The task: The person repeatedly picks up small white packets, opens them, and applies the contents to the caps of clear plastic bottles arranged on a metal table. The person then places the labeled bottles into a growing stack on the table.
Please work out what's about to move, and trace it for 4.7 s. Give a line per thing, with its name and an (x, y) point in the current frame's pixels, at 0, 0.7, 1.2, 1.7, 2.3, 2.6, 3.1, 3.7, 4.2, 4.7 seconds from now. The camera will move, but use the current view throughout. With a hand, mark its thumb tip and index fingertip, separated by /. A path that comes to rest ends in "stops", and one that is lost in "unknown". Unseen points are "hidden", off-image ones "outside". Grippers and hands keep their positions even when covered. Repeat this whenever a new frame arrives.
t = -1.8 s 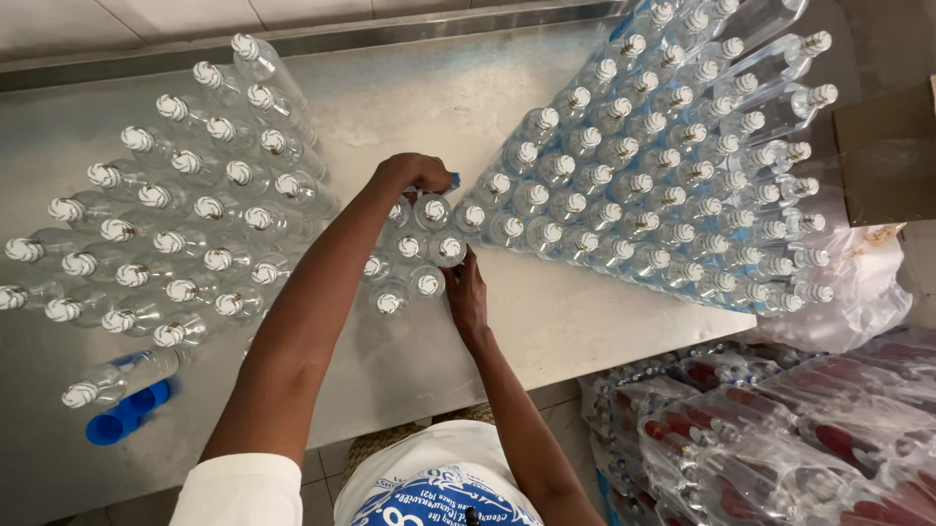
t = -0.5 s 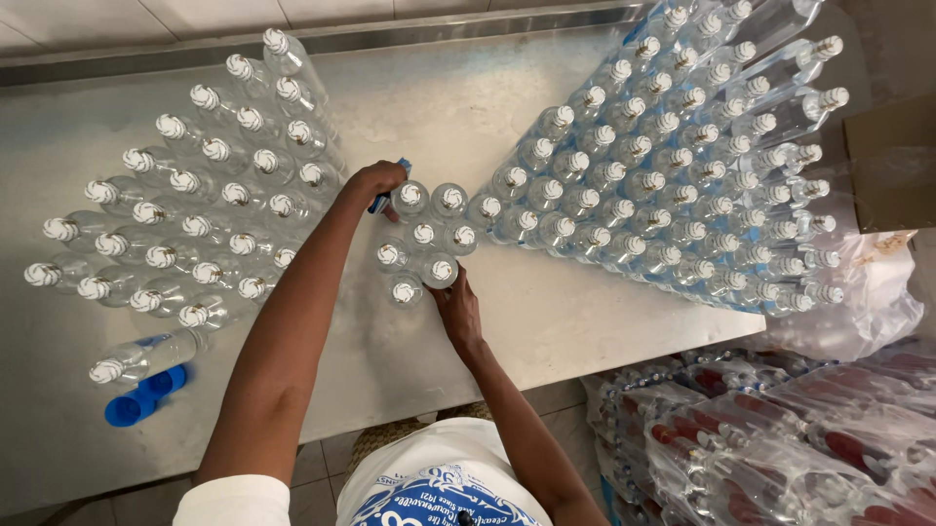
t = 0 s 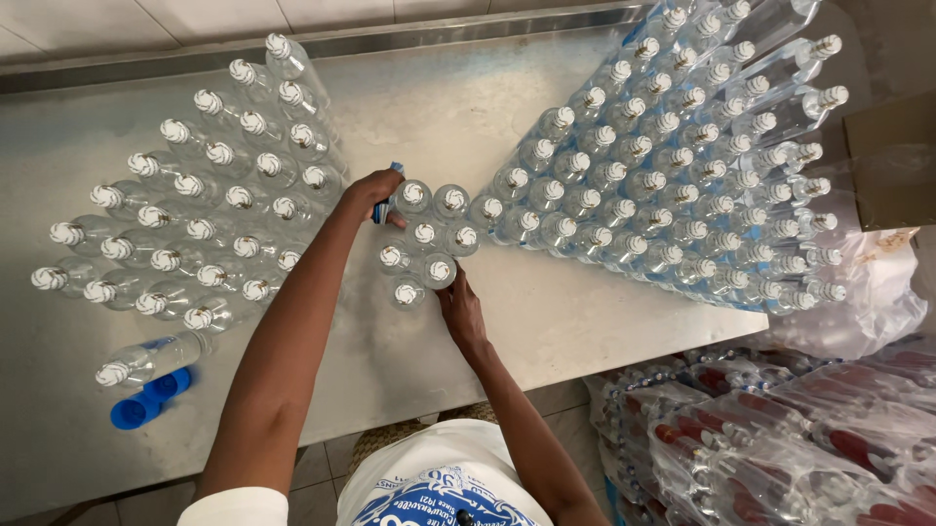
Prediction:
stack of blue and white labels: (388, 194) (371, 170) (358, 247) (364, 262) (359, 273) (367, 282) (352, 251) (364, 279) (367, 320) (295, 427)
left hand: (415, 190)/(411, 199) (381, 176)/(376, 174) (370, 252)/(372, 239) (373, 236)/(380, 240) (365, 259)/(369, 252) (377, 266)/(380, 257) (365, 246)/(360, 232) (373, 271)/(373, 262) (372, 307)/(375, 293) (294, 412)/(317, 389)
right hand: (438, 293)/(453, 263) (419, 322)/(431, 313) (392, 309)/(422, 290) (387, 304)/(416, 287) (383, 302)/(412, 296) (385, 304)/(413, 299) (383, 308)/(416, 304) (385, 305)/(418, 300) (403, 315)/(419, 305) (283, 370)/(325, 318)

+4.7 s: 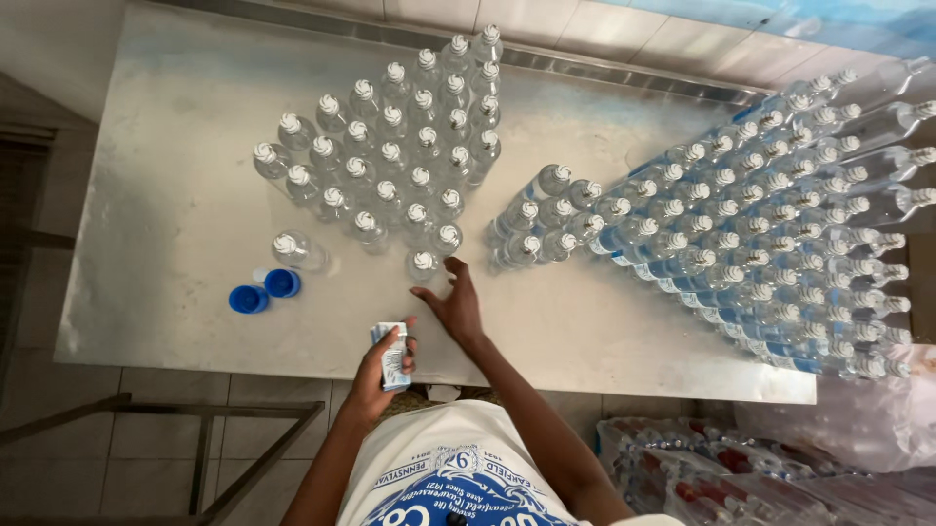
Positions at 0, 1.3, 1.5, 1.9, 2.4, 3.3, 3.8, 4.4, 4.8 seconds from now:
stack of blue and white labels: (392, 355) (460, 407) (464, 414) (438, 393) (397, 384) (363, 396) (358, 398) (384, 389) (401, 392)
clear white-capped bottle: (423, 264) (423, 264) (423, 264) (423, 264) (450, 300) (451, 298) (451, 300) (520, 288) (517, 284)
single bottle sleeve label: hidden hidden hidden (453, 331) (447, 295) (450, 301) (449, 302) (510, 291) (509, 286)
left hand: (399, 339)/(414, 329) (464, 385)/(489, 393) (467, 389)/(493, 403) (432, 373)/(460, 365) (388, 367)/(417, 355) (352, 378)/(382, 366) (347, 381)/(377, 368) (375, 374)/(402, 363) (390, 377)/(416, 365)
right hand: (410, 295)/(448, 264) (478, 388)/(480, 369) (484, 385)/(478, 372) (478, 341)/(471, 331) (469, 302)/(469, 292) (440, 328)/(465, 271) (430, 333)/(461, 279) (505, 307)/(532, 278) (503, 306)/(532, 276)

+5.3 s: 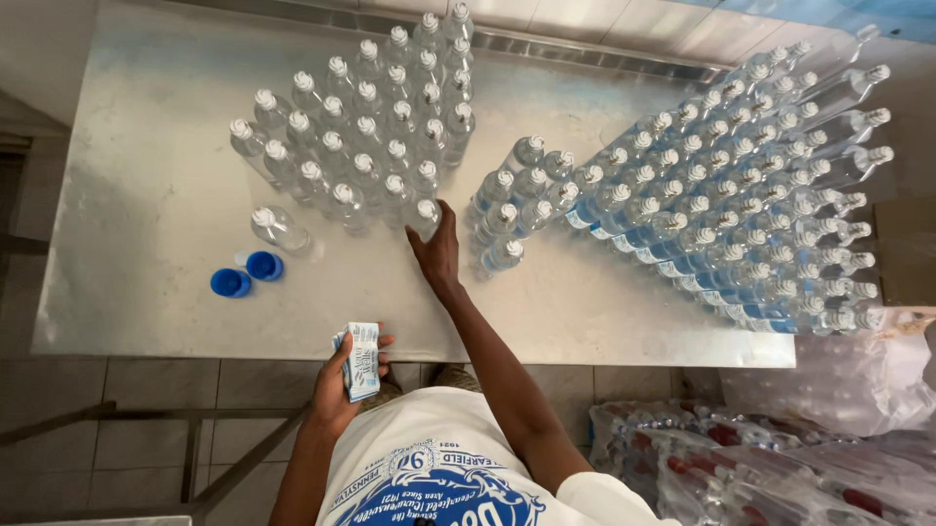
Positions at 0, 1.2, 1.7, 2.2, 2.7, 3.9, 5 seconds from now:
stack of blue and white labels: (361, 361) (360, 356) (376, 340) (377, 317) (374, 302) (463, 282) (480, 258)
clear white-capped bottle: (424, 218) (423, 259) (423, 259) (423, 259) (426, 259) (421, 272) (421, 272)
single bottle sleeve label: hidden hidden hidden (416, 272) (420, 253) hidden hidden
left hand: (350, 342)/(381, 334) (369, 335)/(394, 354) (383, 322)/(409, 338) (373, 293)/(410, 305) (363, 278)/(400, 278) (454, 254)/(466, 263) (472, 232)/(488, 236)
right hand: (405, 229)/(441, 197) (383, 344)/(382, 321) (404, 326)/(407, 301) (431, 271)/(430, 258) (436, 274)/(436, 255) (525, 242)/(559, 209) (527, 247)/(547, 216)

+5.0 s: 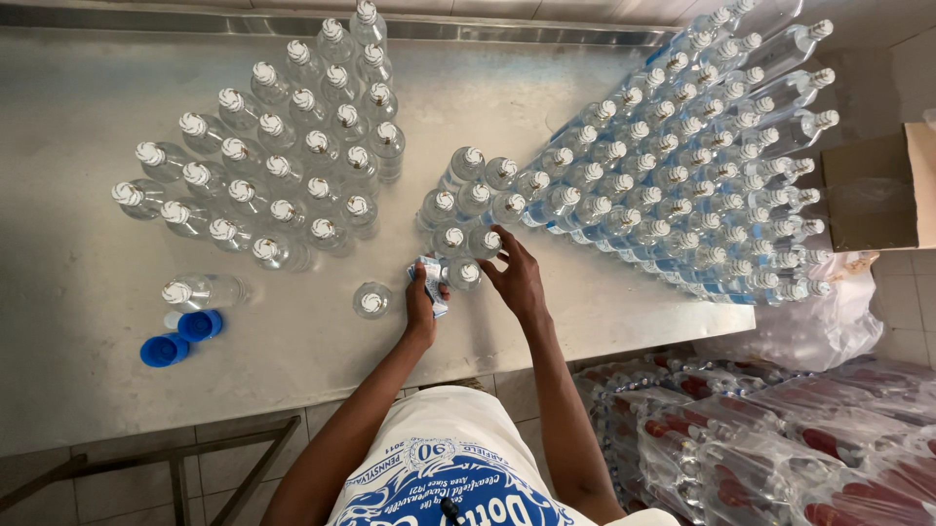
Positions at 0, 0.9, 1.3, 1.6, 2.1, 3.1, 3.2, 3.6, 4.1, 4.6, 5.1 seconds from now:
stack of blue and white labels: (431, 283) (432, 276) (432, 275) (397, 234) (419, 134) (449, 158) (448, 157) (446, 160) (417, 157) (398, 231) (420, 231)
left hand: (418, 260)/(436, 257) (415, 253)/(429, 247) (414, 253)/(430, 252) (395, 230)/(406, 237) (429, 134)/(427, 126) (483, 143)/(467, 170) (483, 146)/(469, 173) (480, 146)/(469, 175) (431, 160)/(435, 184) (389, 199)/(413, 208) (415, 199)/(422, 217)
right hand: (477, 269)/(494, 234) (486, 268)/(502, 230) (488, 266)/(507, 231) (490, 271)/(510, 239) (488, 278)/(508, 241) (481, 258)/(501, 234) (481, 259)/(500, 235) (481, 261)/(501, 236) (452, 326)/(457, 324) (441, 310)/(442, 315) (450, 300)/(459, 304)

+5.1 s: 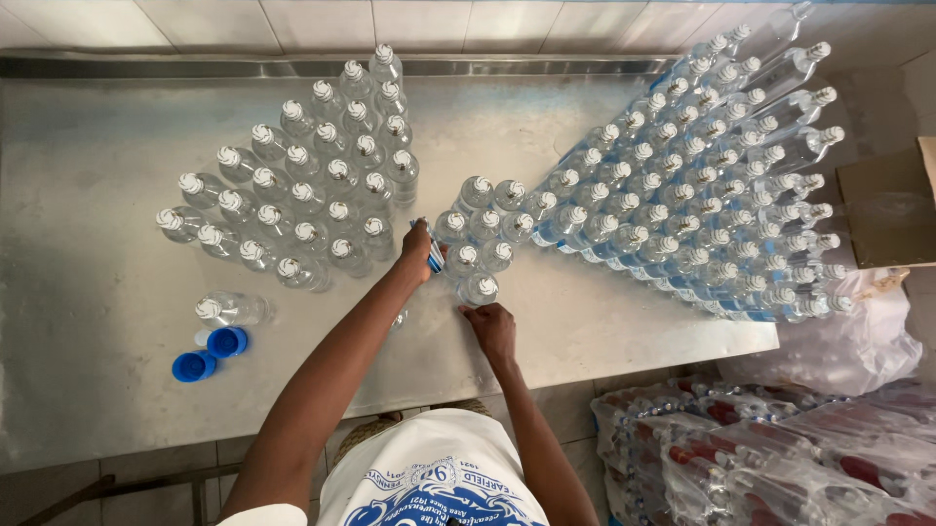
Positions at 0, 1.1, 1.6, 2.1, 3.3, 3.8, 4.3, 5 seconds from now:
stack of blue and white labels: (431, 248) (430, 249) (416, 243) (384, 264) (379, 343) (338, 408) (334, 386) (310, 381)
single bottle sleeve label: hidden hidden hidden hidden hidden hidden (360, 342) (372, 322)
left hand: (426, 218)/(433, 235) (430, 220)/(440, 241) (412, 213)/(422, 232) (376, 238)/(402, 238) (382, 313)/(412, 328) (341, 383)/(374, 399) (336, 361)/(363, 376) (306, 360)/(335, 368)
right hand: (460, 314)/(470, 319) (452, 309)/(478, 295) (468, 321)/(491, 293) (510, 281)/(513, 267) (404, 333)/(413, 309) (375, 379)/(381, 354) (369, 358)/(365, 323) (399, 332)/(391, 310)

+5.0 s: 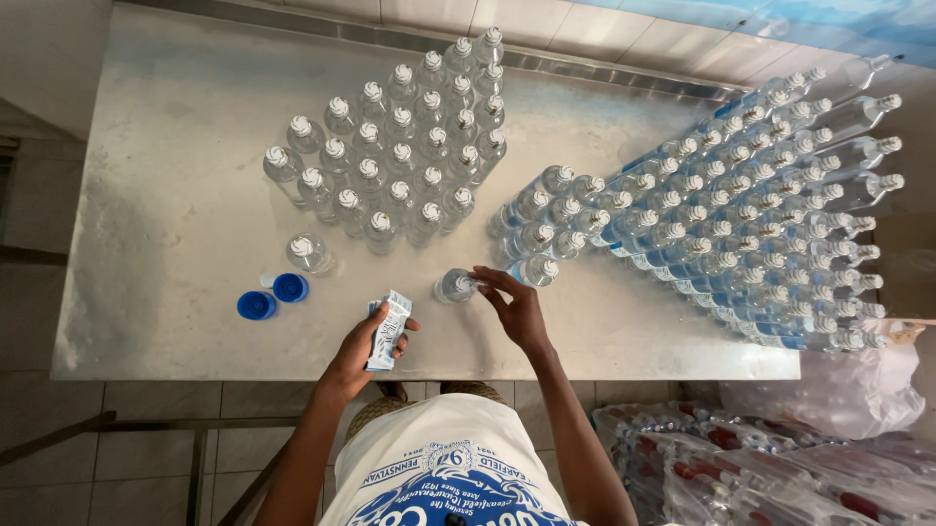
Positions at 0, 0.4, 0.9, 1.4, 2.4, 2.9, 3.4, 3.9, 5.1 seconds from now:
stack of blue and white labels: (388, 332) (389, 341) (366, 353) (396, 332) (327, 371) (322, 375) (333, 374) (357, 352) (412, 330)
clear white-capped bottle: (456, 285) (456, 284) (455, 287) (457, 286) (455, 287) (455, 286) (453, 287) (469, 268) (514, 172)
single bottle sleeve label: (455, 285) (450, 284) (445, 292) (442, 292) (437, 293) (436, 293) (435, 293) (456, 276) (504, 178)
left hand: (389, 311)/(409, 325) (390, 322)/(411, 336) (368, 335)/(390, 344) (403, 310)/(421, 313) (339, 367)/(337, 366) (335, 372)/(333, 368) (344, 368)/(342, 365) (367, 350)/(368, 347) (421, 327)/(417, 331)
right hand: (479, 299)/(475, 276) (451, 311)/(473, 277) (445, 313)/(467, 262) (454, 313)/(476, 271) (426, 308)/(464, 278) (425, 309)/(470, 275) (425, 314)/(480, 273) (484, 282)/(483, 261) (514, 86)/(523, 86)

